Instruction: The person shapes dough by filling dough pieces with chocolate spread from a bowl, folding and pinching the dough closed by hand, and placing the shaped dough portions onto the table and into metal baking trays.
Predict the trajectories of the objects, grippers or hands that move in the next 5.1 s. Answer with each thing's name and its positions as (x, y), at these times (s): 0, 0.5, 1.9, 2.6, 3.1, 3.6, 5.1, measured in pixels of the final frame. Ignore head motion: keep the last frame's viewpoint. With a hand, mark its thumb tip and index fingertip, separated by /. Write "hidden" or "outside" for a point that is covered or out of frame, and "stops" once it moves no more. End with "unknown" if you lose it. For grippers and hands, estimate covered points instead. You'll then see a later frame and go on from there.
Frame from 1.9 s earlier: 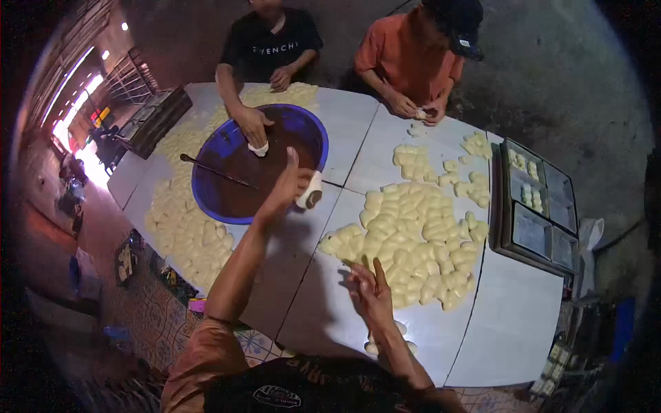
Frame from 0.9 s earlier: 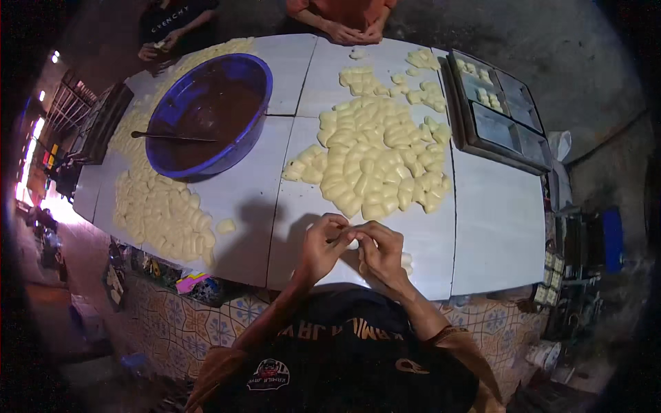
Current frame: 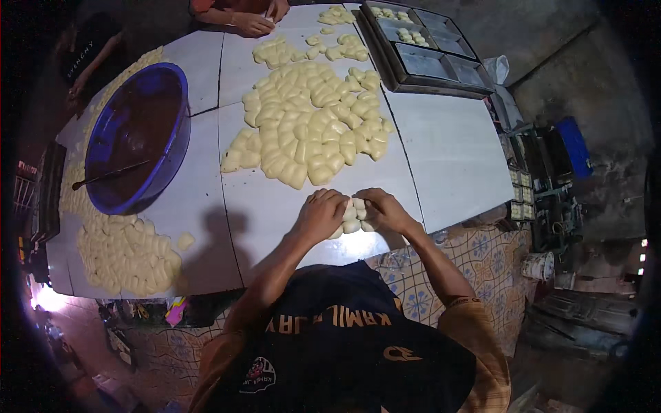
cluster of shaped dough buns: (352, 219) (331, 211) (420, 65) (412, 67) (408, 66) (419, 69) (423, 65)
left hand: (344, 202)/(345, 195) (323, 203)/(315, 187) (440, 156)/(442, 146) (341, 233)/(335, 227) (347, 231)/(334, 221) (343, 227)/(335, 226) (334, 225)/(334, 204)
right hand: (368, 204)/(359, 192) (338, 225)/(324, 213) (447, 85)/(445, 76) (429, 76)/(426, 65) (415, 74)/(410, 61) (407, 69)/(397, 59) (366, 216)/(362, 208)

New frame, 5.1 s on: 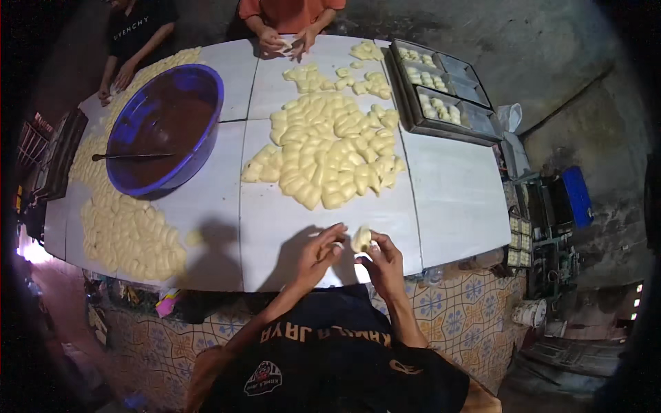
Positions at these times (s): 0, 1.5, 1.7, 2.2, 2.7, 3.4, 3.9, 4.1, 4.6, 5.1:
chocolate-filled dough piece: (362, 240) (262, 166) (277, 198) (330, 251) (355, 237) stops
chocolate-filled dough piece: hidden hidden hidden hidden hidden (403, 206) (333, 223) (327, 224) (184, 159) (292, 189)
left hand: (341, 246)/(344, 227) (205, 137)/(260, 146) (249, 185)/(274, 185) (322, 242)/(320, 245) (342, 243)/(336, 215) (339, 235)/(339, 219) (326, 229)/(325, 223) (297, 222)/(317, 211) (184, 110)/(198, 135) (237, 178)/(278, 174)
right hand: (371, 242)/(368, 234) (289, 185)/(278, 180) (291, 205)/(291, 192) (330, 251)/(323, 238) (353, 247)/(347, 229) (406, 209)/(407, 200) (338, 217)/(324, 204) (321, 227)/(305, 204) (328, 191)/(314, 170) (308, 188)/(299, 187)

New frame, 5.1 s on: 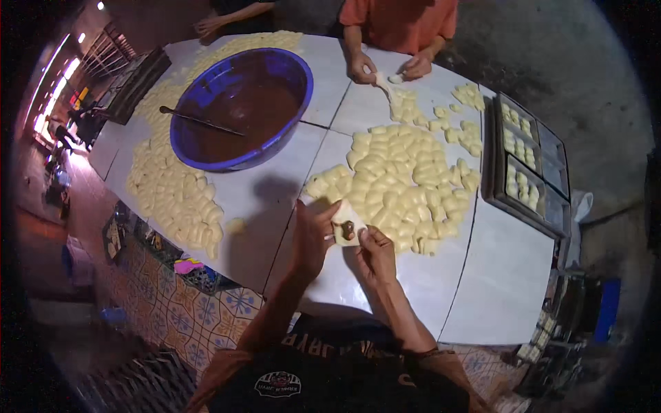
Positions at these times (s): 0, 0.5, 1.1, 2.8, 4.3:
chocolate-filled dough piece: (348, 225) (374, 280) (390, 280) hidden hidden
chocolate-filled dough piece: hidden hidden hidden (278, 119) (373, 292)
left hand: (296, 197)/(340, 204) (366, 278)/(367, 269) (358, 274)/(362, 273) (268, 115)/(265, 119) (373, 281)/(372, 277)
right hand: (365, 230)/(357, 222) (374, 284)/(379, 267) (391, 283)/(387, 266) (362, 254)/(367, 202) (379, 284)/(378, 276)

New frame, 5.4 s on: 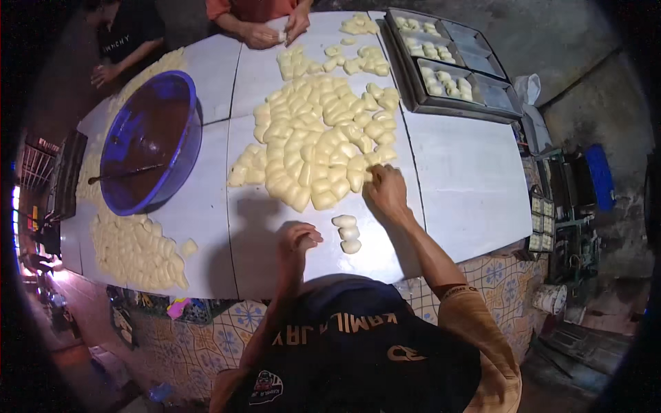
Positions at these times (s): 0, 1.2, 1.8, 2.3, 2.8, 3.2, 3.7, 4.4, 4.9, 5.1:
chocolate-filled dough piece: (370, 173) (321, 227) (293, 202) (183, 158) (271, 192) (317, 224) (345, 260) (373, 240) stops
chocolate-filled dough piece: hidden (426, 208) (426, 208) (426, 208) (426, 208) (426, 208) (426, 208) (429, 201) (317, 225) (302, 231)
left hand: (312, 235)/(311, 228) (308, 225)/(310, 205) (227, 220)/(277, 198) (168, 121)/(186, 152) (227, 183)/(260, 177) (316, 231)/(314, 226) (352, 251)/(344, 240) (316, 243)/(317, 232) (319, 224)/(319, 219) (272, 225)/(294, 212)
right hand: (372, 182)/(374, 169) (341, 229)/(336, 214) (292, 220)/(283, 184) (282, 200)/(287, 155) (291, 197)/(285, 189) (321, 228)/(314, 212) (348, 251)/(338, 236) (419, 209)/(423, 195) (320, 214)/(310, 203) (290, 238)/(282, 211)

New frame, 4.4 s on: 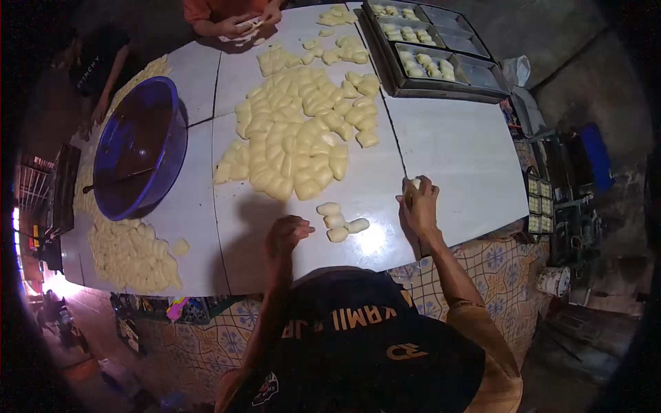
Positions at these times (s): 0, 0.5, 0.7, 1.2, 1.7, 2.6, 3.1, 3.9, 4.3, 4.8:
chocolate-filled dough piece: (415, 185) (297, 215) (279, 221) (157, 178) (243, 184) (307, 235) (322, 253) (353, 217) stops
chocolate-filled dough piece: hidden hidden hidden hidden hidden hidden (365, 143) (367, 136) (282, 217) (239, 194)
left hand: (300, 233)/(302, 222) (301, 214)/(302, 209) (252, 216)/(274, 203) (148, 135)/(163, 150) (171, 176)/(224, 167) (307, 234)/(307, 226) (323, 246)/(320, 233) (300, 233)/(299, 221) (295, 218)/(287, 201) (202, 210)/(250, 175)
right hand: (406, 194)/(410, 180) (299, 203)/(290, 193) (269, 227)/(263, 203) (258, 196)/(259, 154) (263, 181)/(257, 180) (309, 237)/(299, 226) (324, 240)/(313, 225) (367, 146)/(367, 135) (298, 216)/(290, 203) (276, 219)/(265, 184)

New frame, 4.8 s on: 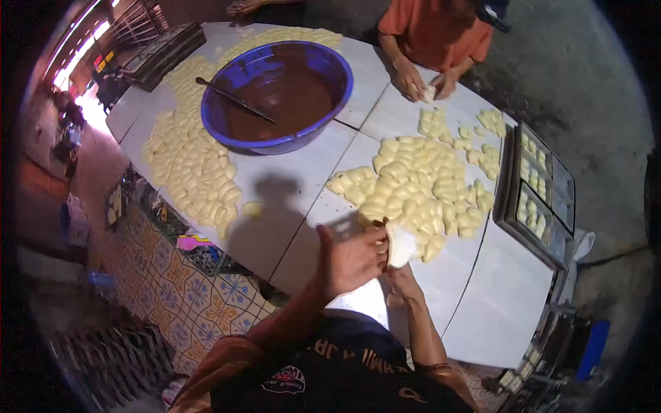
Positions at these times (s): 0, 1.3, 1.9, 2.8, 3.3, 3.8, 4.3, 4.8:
chocolate-filled dough piece: (399, 244) (393, 267) (403, 303) (419, 285) stops
pale dough piece: hidden hidden hidden (440, 253) (367, 259) (393, 263) (398, 244) (298, 136)
left hand: (330, 214)/(385, 217) (381, 261)/(385, 255) (394, 306)/(400, 291) (398, 278)/(400, 246) (382, 265)/(389, 255) (382, 271)/(384, 246) (329, 228)/(390, 227) (309, 95)/(308, 131)
right hand: (384, 267)/(381, 228) (396, 264)/(400, 252) (400, 305)/(400, 284) (437, 251)/(444, 251) (484, 292)/(489, 287) (393, 271)/(396, 252) (390, 256)/(378, 216) (386, 232)/(388, 202)

